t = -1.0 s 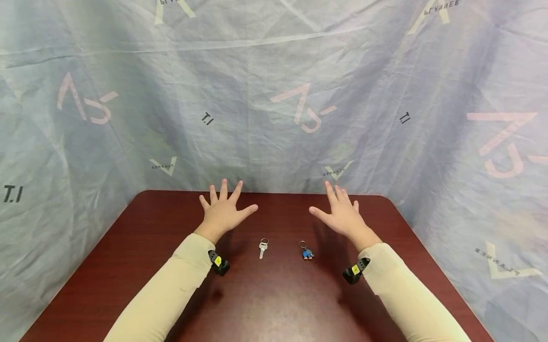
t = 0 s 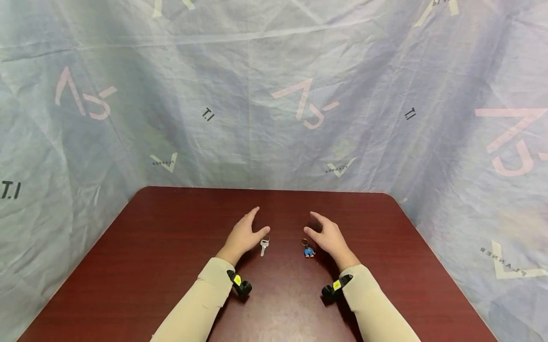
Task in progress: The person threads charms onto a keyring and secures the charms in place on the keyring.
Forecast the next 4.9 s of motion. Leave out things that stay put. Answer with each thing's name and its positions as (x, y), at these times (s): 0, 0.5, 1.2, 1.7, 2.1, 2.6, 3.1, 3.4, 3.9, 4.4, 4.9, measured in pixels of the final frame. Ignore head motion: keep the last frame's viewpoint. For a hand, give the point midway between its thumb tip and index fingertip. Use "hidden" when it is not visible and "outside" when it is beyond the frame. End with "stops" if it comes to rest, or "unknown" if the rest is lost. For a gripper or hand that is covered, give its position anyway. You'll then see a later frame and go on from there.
silver key with small ring: (265, 246) (265, 246) (263, 247) (266, 246) (265, 246) (266, 244) (265, 243) (265, 242) (268, 239) (272, 237) (273, 232)
keyring with blue charm: (308, 251) (308, 251) (308, 251) (308, 249) (307, 249) (307, 250) (307, 250) (307, 250) (306, 245) (304, 238) (302, 230)
left hand: (265, 218) (269, 235) (267, 239) (266, 239) (266, 237) (266, 236) (268, 231) (269, 229) (272, 227) (276, 225) (278, 220)
right hand: (309, 220) (305, 229) (304, 241) (307, 239) (307, 242) (309, 242) (309, 242) (309, 236) (308, 230) (305, 224) (302, 217)

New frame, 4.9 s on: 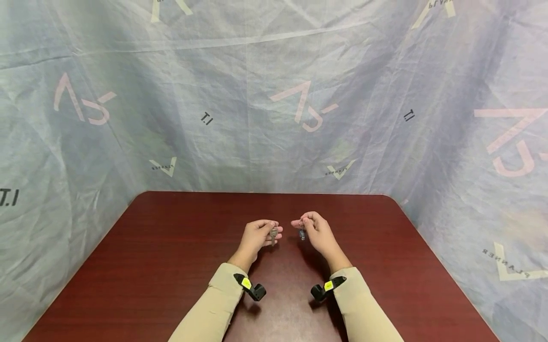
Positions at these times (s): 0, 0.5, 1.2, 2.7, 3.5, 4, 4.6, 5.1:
silver key with small ring: (273, 236) (278, 231) (279, 228) (271, 224) (274, 224) (275, 223) hidden hidden
keyring with blue charm: (302, 233) (298, 229) (294, 227) (292, 222) (293, 229) (290, 230) (288, 233) (287, 236)
left hand: (277, 223) (282, 219) (283, 216) (277, 211) (275, 217) stops
right hand: (302, 220) (299, 216) (296, 214) (296, 206) (290, 213) (284, 215) stops

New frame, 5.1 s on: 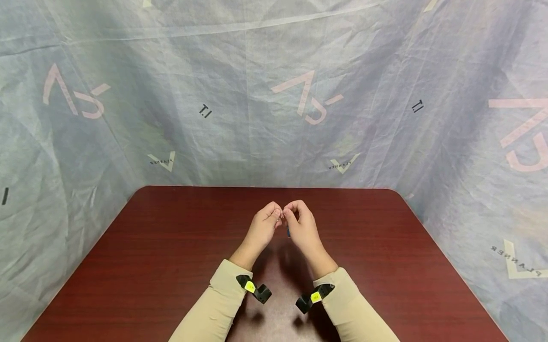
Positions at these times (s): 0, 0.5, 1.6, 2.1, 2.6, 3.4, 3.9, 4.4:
keyring with blue charm: (289, 234) (290, 233) (287, 228) stops

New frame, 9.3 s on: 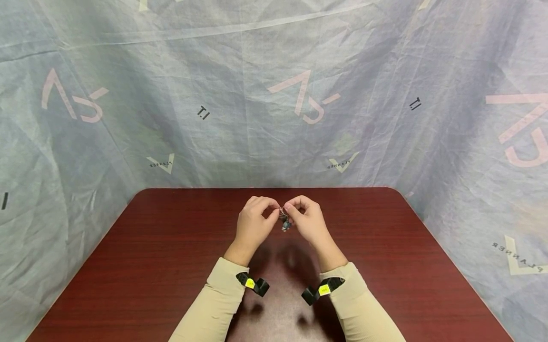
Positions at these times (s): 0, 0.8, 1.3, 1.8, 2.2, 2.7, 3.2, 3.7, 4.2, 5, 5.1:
silver key with small ring: (283, 219) (281, 219) (282, 219) (284, 219) (285, 219) (285, 222) (280, 220) (274, 210) (274, 201) (274, 190) (273, 190)
keyring with blue charm: (287, 224) (286, 224) (287, 224) (288, 223) (289, 223) (291, 224) (289, 222) (292, 222) (290, 222) (275, 219) (280, 214)
left hand: (279, 207) (277, 208) (278, 208) (282, 211) (286, 216) (288, 225) (281, 221) (276, 210) (276, 200) (275, 190) (274, 188)
right hand: (286, 207) (286, 208) (286, 207) (288, 206) (288, 206) (289, 205) (290, 205) (291, 205) (289, 205) (277, 213) (276, 214)

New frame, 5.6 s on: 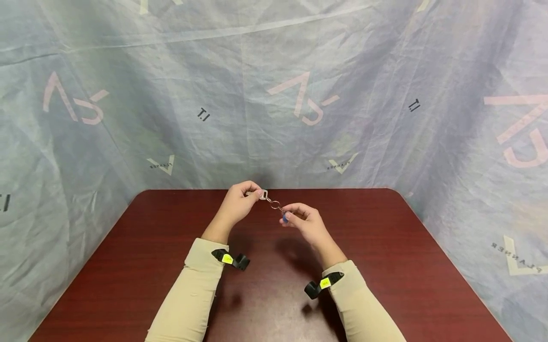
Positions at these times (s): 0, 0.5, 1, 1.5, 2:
silver key with small ring: (261, 195) (264, 211) (267, 227) (266, 234) (267, 238)
keyring with blue charm: (284, 216) (296, 214) (297, 224) (296, 233) (295, 237)
left hand: (263, 193) (264, 212) (267, 226) (267, 233) (266, 237)
right hand: (285, 213) (298, 212) (299, 221) (298, 231) (297, 234)

